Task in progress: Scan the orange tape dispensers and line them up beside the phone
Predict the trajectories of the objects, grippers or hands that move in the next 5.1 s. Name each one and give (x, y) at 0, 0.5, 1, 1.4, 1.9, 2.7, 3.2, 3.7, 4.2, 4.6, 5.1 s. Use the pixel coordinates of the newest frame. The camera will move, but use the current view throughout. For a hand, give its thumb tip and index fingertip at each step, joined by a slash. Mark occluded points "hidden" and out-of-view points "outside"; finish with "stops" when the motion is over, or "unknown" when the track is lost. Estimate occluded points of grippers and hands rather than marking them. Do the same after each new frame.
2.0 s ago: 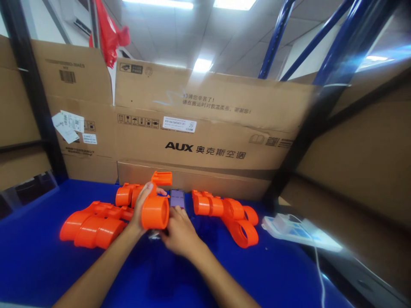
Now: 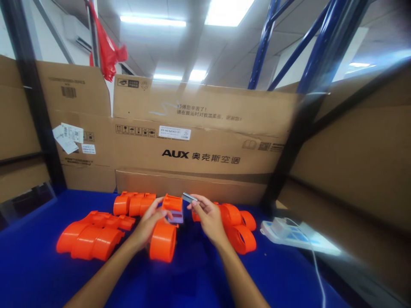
orange tape dispenser body: (164, 234) (167, 243) (169, 241) (167, 242) (169, 239) (165, 236) (166, 233) (169, 237) (173, 246) (168, 250) (169, 250)
metal cutter blade: (189, 198) (189, 202) (190, 203) (190, 204) (181, 199) (170, 196) (167, 194) (171, 197) hidden hidden hidden
glossy black roller: hidden hidden hidden hidden hidden hidden (184, 226) (186, 216) (177, 207) (172, 208) (172, 210)
left hand: (167, 208)/(169, 198) (170, 211)/(171, 206) (168, 209)/(171, 201) (166, 207)/(169, 201) (166, 206)/(168, 199) (163, 201)/(166, 196) (162, 200)/(163, 195) (166, 203)/(166, 196) (174, 211)/(175, 201) (176, 212)/(177, 209) (177, 214)/(176, 212)
right hand: (193, 201)/(191, 196) (194, 204)/(195, 199) (194, 205)/(194, 201) (195, 206)/(194, 203) (193, 205)/(192, 201) (188, 210)/(184, 207) (186, 228)/(183, 226) (188, 217)/(186, 215) (185, 214)/(183, 203) (184, 218)/(177, 206) (204, 211)/(200, 212)

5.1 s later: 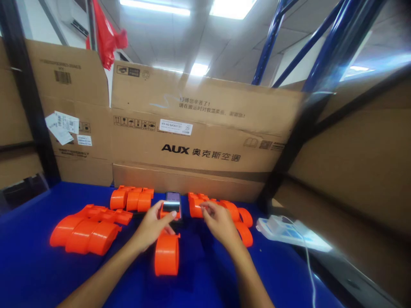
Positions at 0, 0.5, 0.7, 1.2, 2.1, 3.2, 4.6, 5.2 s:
orange tape dispenser body: (167, 246) (165, 248) (164, 247) (164, 248) (167, 248) (168, 246) (168, 259) (173, 244)
small blue plastic piece: hidden hidden hidden (198, 209) (184, 216) (179, 210) hidden hidden
left hand: (176, 210)/(174, 208) (177, 214)/(173, 206) (176, 213)/(173, 206) (176, 212)/(173, 206) (177, 213)/(174, 206) (175, 210)/(173, 203) (181, 220)/(183, 206) (163, 202)/(174, 198)

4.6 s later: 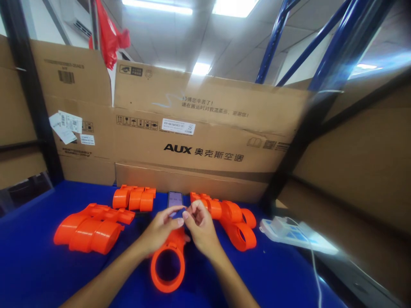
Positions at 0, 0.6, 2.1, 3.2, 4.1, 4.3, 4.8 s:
orange tape dispenser body: (170, 258) (177, 242) (190, 231) (176, 209) (180, 199) (189, 211) (180, 204)
blue dispenser side cover: hidden hidden (204, 218) (189, 221) (196, 211) (203, 195) (199, 193)
left hand: (184, 220)/(186, 205) (165, 202)/(176, 198) (174, 210)/(172, 198) (174, 225)/(171, 195) (178, 224)/(174, 189) (190, 234)/(182, 193) (180, 209)/(176, 189)
right hand: (183, 211)/(191, 212) (201, 235)/(202, 229) (195, 219)/(192, 202) (188, 231)/(192, 203) (193, 218)/(201, 195) (206, 207)/(199, 196) (201, 204)/(193, 195)

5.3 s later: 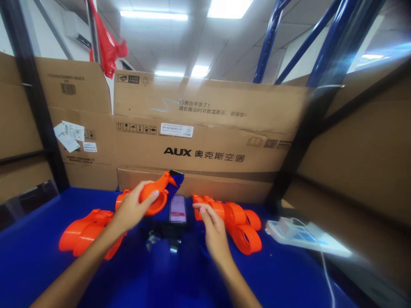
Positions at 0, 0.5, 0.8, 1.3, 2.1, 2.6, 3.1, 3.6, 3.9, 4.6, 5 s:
orange tape dispenser body: (156, 194) (90, 196) (102, 192) (101, 194) (99, 200) stops
orange tape dispenser body: (121, 201) (121, 201) (121, 201) (121, 201) (127, 192) (182, 226) (179, 229) (161, 221) (160, 224) (162, 227) (162, 227)
blue dispenser side cover: (175, 183) (108, 188) (115, 188) hidden hidden hidden hidden hidden hidden hidden hidden
left hand: (154, 192)/(154, 184) (94, 190)/(83, 191) (108, 189)/(97, 188) (126, 194)/(120, 188) (133, 190)/(138, 187) (176, 245)/(178, 228) (184, 213)/(186, 200) (164, 201)/(166, 200) (165, 203)/(165, 198) stops
right hand: (202, 207)/(194, 206) (191, 212)/(185, 214) (193, 211)/(188, 215) (193, 212)/(188, 215) (192, 213)/(187, 214) (204, 202)/(198, 204) (201, 205)/(196, 203) (176, 252)/(174, 250) (174, 249)/(172, 247) (176, 254)/(178, 249) (179, 243)/(181, 246)

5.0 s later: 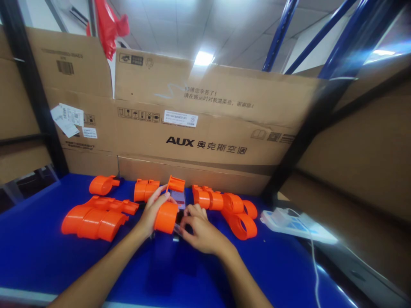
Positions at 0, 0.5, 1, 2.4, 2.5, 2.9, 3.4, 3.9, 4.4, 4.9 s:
orange tape dispenser body: (168, 211) (167, 211) (171, 218) (176, 232) (176, 232) (175, 231) (172, 232) (174, 233) stops
metal cutter blade: (179, 229) (191, 205) (192, 204) (198, 194) (198, 193) (196, 194) (196, 195) (198, 196) (193, 194) (192, 194)
left hand: (169, 192)/(170, 187) (169, 192)/(169, 187) (174, 200)/(170, 186) (176, 199)/(177, 198) (176, 198)/(177, 198) (174, 196)/(175, 202) (173, 195)/(174, 206) (174, 197)/(176, 204) (176, 198)/(176, 199) (174, 197)/(175, 198)
right hand: (180, 228)/(182, 230) (196, 203)/(197, 209) (199, 198)/(198, 198) (203, 195)/(200, 193) (203, 195)/(200, 194) (201, 196)/(198, 196) (201, 196)/(198, 202) (202, 197)/(199, 201) (202, 196)/(200, 193) (203, 196)/(199, 193)

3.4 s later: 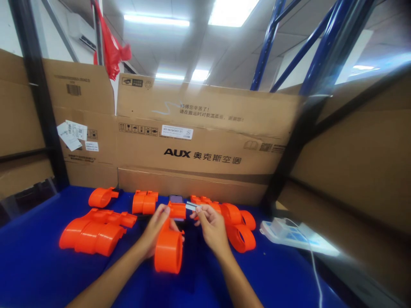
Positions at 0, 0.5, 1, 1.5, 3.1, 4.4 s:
orange tape dispenser body: (169, 244) (171, 245) (173, 244) (172, 243) (161, 230) (175, 252)
metal cutter blade: (193, 206) (194, 206) (189, 205) (189, 204) (167, 195) hidden
glossy black roller: hidden hidden hidden hidden (177, 229) (176, 211)
left hand: (169, 206)/(171, 218) (171, 208)/(173, 215) (172, 209)/(173, 210) (171, 208)/(172, 209) (159, 199)/(162, 211) (179, 215)/(179, 212)
right hand: (197, 207)/(194, 213) (198, 207)/(196, 212) (198, 206)/(196, 204) (199, 207)/(196, 204) (173, 231)/(173, 223) (187, 219)/(181, 206)

